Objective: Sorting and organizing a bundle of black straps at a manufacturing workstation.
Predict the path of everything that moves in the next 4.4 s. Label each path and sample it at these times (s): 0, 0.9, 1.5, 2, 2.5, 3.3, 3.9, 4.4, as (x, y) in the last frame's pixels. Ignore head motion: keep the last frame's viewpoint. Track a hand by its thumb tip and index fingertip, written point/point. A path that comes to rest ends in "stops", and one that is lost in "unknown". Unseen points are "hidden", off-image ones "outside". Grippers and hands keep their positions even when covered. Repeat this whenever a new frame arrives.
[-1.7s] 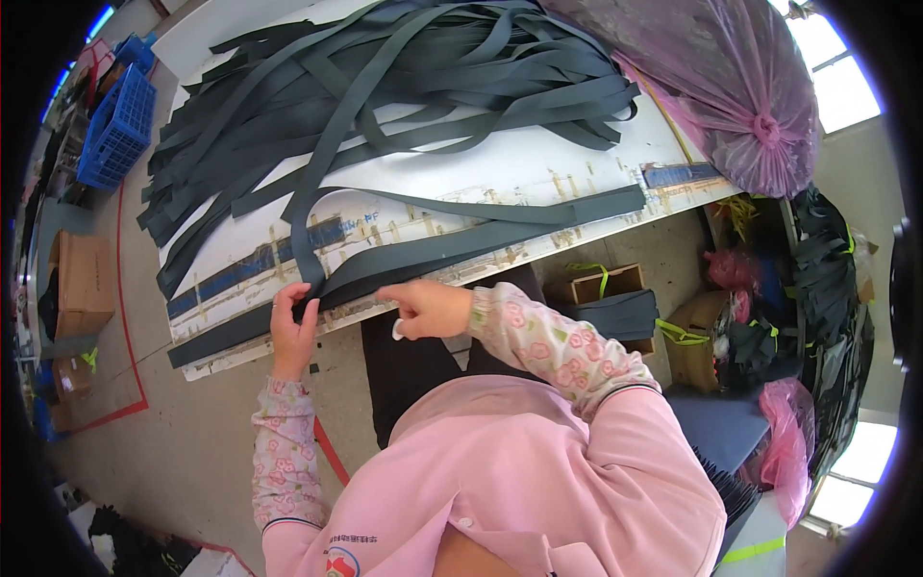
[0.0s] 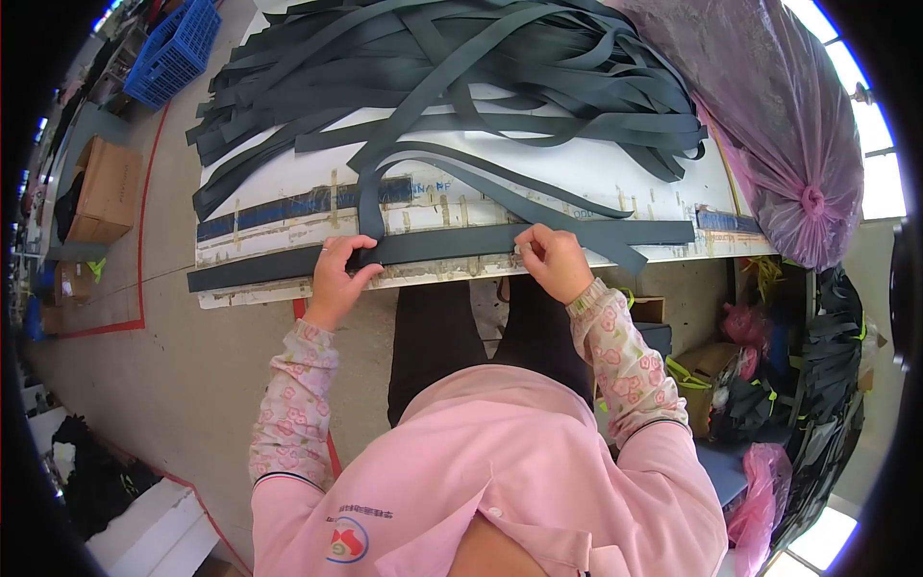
bundle of black straps: (440, 244) (453, 237) (388, 247) (398, 248) (439, 245) (444, 243) (392, 241) (387, 240)
small white chalk: (518, 250) (429, 305) (394, 264) (412, 261) (523, 250) (440, 297) (400, 251) (392, 260)
left hand: (381, 270)/(373, 247) (361, 257)/(360, 242) (379, 260)/(383, 244) (381, 259)/(385, 244) (381, 269)/(378, 245) (376, 270)/(372, 249) (377, 252)/(383, 246) (380, 260)/(381, 247)
right hand: (525, 247)/(525, 243) (434, 294)/(421, 264) (400, 263)/(399, 257) (422, 258)/(421, 252) (530, 249)/(530, 245) (448, 295)/(439, 281) (404, 251)/(401, 241) (397, 262)/(396, 256)

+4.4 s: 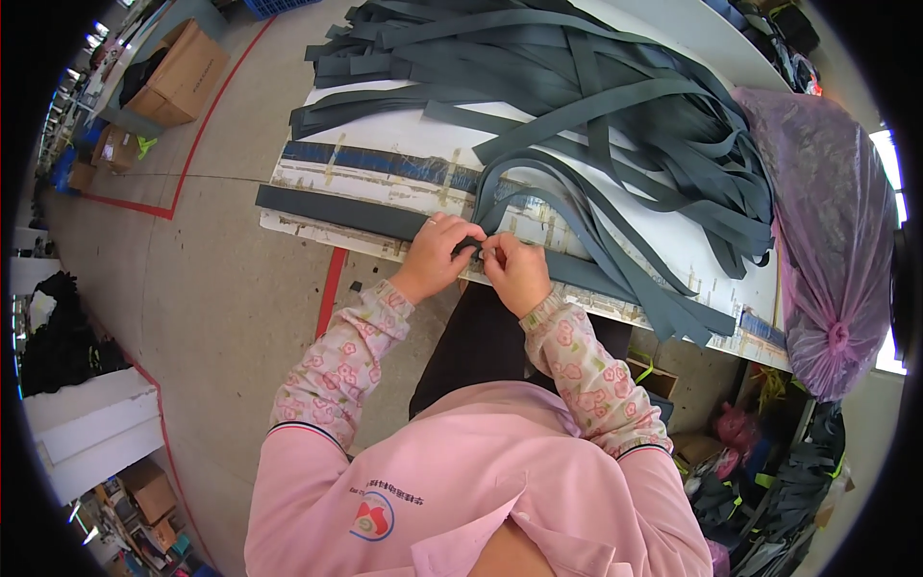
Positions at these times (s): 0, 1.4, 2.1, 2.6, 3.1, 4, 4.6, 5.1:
bundle of black straps: (485, 234) (531, 258) (527, 255) (492, 240) (482, 239) (529, 259) (483, 237) (508, 252)
small white chalk: (482, 254) (596, 287) (532, 299) (490, 253) (479, 262) (607, 283) (483, 259) (538, 265)
right hand: (486, 258)/(487, 252) (602, 289)/(603, 285) (541, 300)/(535, 283) (494, 256)/(494, 249) (488, 261)/(488, 256) (609, 285)/(608, 282) (489, 261)/(489, 255) (545, 267)/(543, 259)

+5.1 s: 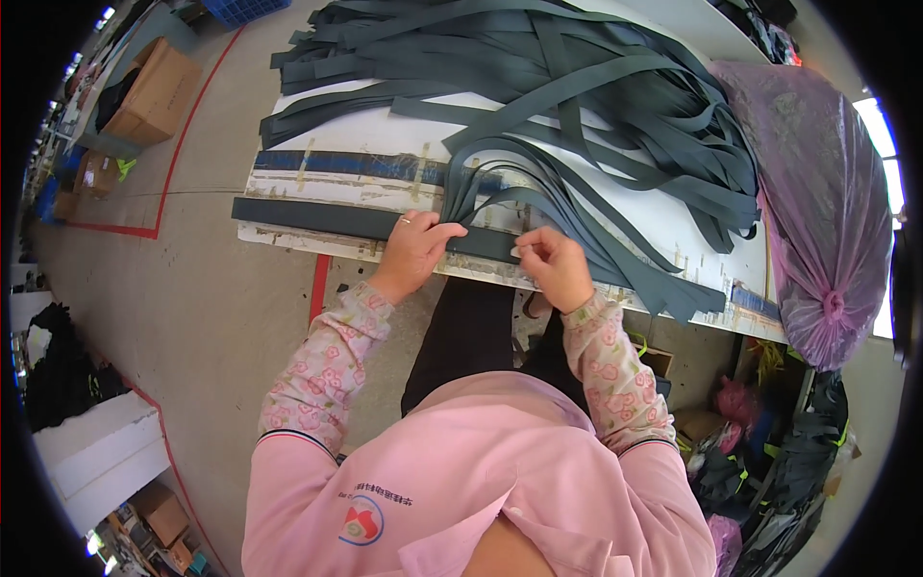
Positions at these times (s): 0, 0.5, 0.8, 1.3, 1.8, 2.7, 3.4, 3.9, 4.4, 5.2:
bundle of black straps: (483, 242) (509, 248) (508, 248) (513, 244) (466, 227) (504, 248) (512, 248) (523, 242) (468, 234) (464, 227)
small white chalk: (515, 252) (578, 276) (573, 281) (460, 296) (464, 248) (578, 267) (573, 278) (477, 282) (467, 255) (457, 249)
right hand: (522, 255)/(520, 247) (585, 276)/(586, 270) (580, 277)/(580, 274) (470, 287)/(460, 259) (471, 248)/(473, 241) (582, 266)/(581, 260) (580, 271)/(581, 267) (485, 280)/(476, 250) (472, 254)/(472, 248) (464, 250)/(465, 246)

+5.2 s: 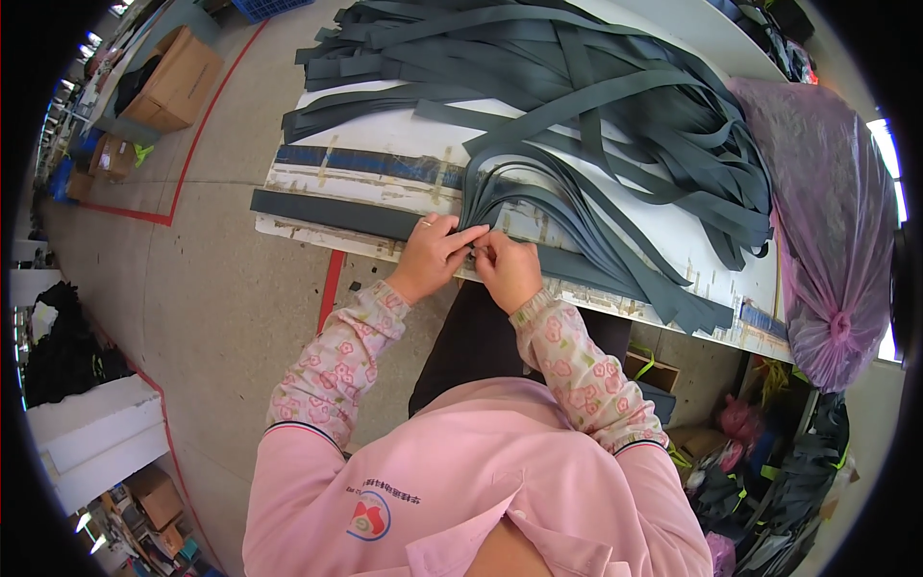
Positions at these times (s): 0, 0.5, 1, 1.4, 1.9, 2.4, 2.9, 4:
bundle of black straps: (483, 231) (527, 254) (528, 254) (526, 255) (535, 251) (490, 238) (486, 233) (528, 256)
small white chalk: (475, 252) (602, 283) (593, 281) (588, 286) (501, 300) (485, 255) (473, 257) (586, 291)
right hand: (481, 254)/(483, 250) (607, 282)/(607, 279) (601, 282)/(600, 278) (596, 281)/(597, 277) (511, 294)/(506, 261) (490, 258)/(491, 250) (479, 259)/(480, 254) (594, 288)/(595, 284)

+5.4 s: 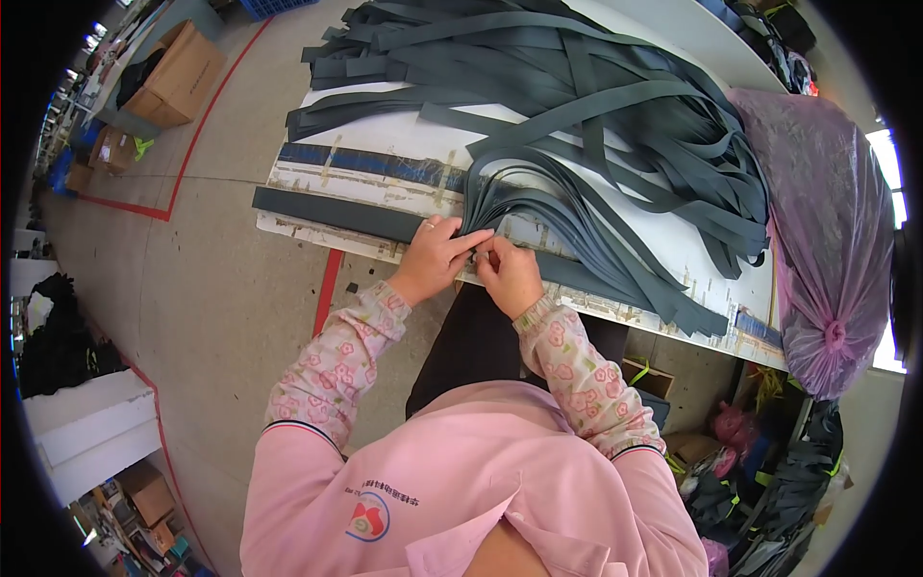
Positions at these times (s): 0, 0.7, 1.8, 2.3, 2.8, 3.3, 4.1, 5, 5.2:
bundle of black straps: (487, 234) (524, 260) (494, 248) (488, 234) (523, 260) (529, 261) (548, 246) (486, 233) (488, 230)
small white chalk: (476, 257) (592, 290) (506, 249) (475, 258) (583, 284) (589, 292) (497, 270) (475, 260) (473, 264)
right hand: (481, 261)/(483, 254) (599, 291)/(600, 287) (505, 254)/(507, 232) (479, 260)/(481, 258) (586, 284)/(585, 280) (596, 292)/(596, 288) (503, 271)/(504, 233) (481, 263)/(483, 256) (484, 264)/(486, 259)

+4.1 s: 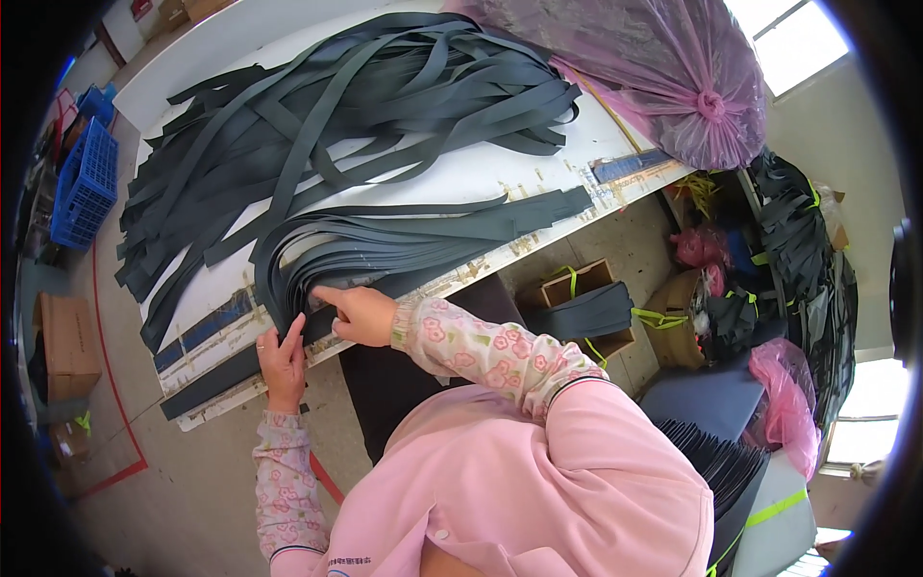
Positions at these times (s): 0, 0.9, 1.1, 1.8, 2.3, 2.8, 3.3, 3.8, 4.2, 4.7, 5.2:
bundle of black straps: (361, 278) (308, 312) (307, 309) (355, 305) (353, 305) (357, 303) (360, 288) (308, 311) (307, 310) (354, 306) (355, 305)
small white chalk: (336, 332) (319, 337) (321, 342) (425, 281) (423, 283) (405, 295) (361, 316) (320, 334) (321, 341) (429, 279) (424, 282)
right hand: (339, 330)/(319, 301) (325, 335)/(322, 329) (327, 335)/(326, 329) (430, 278)/(430, 272) (429, 280)/(428, 274) (409, 298)/(405, 293) (324, 316)/(311, 292) (325, 335)/(323, 329) (326, 334)/(325, 329) (434, 274)/(434, 271) (429, 279)/(428, 274)

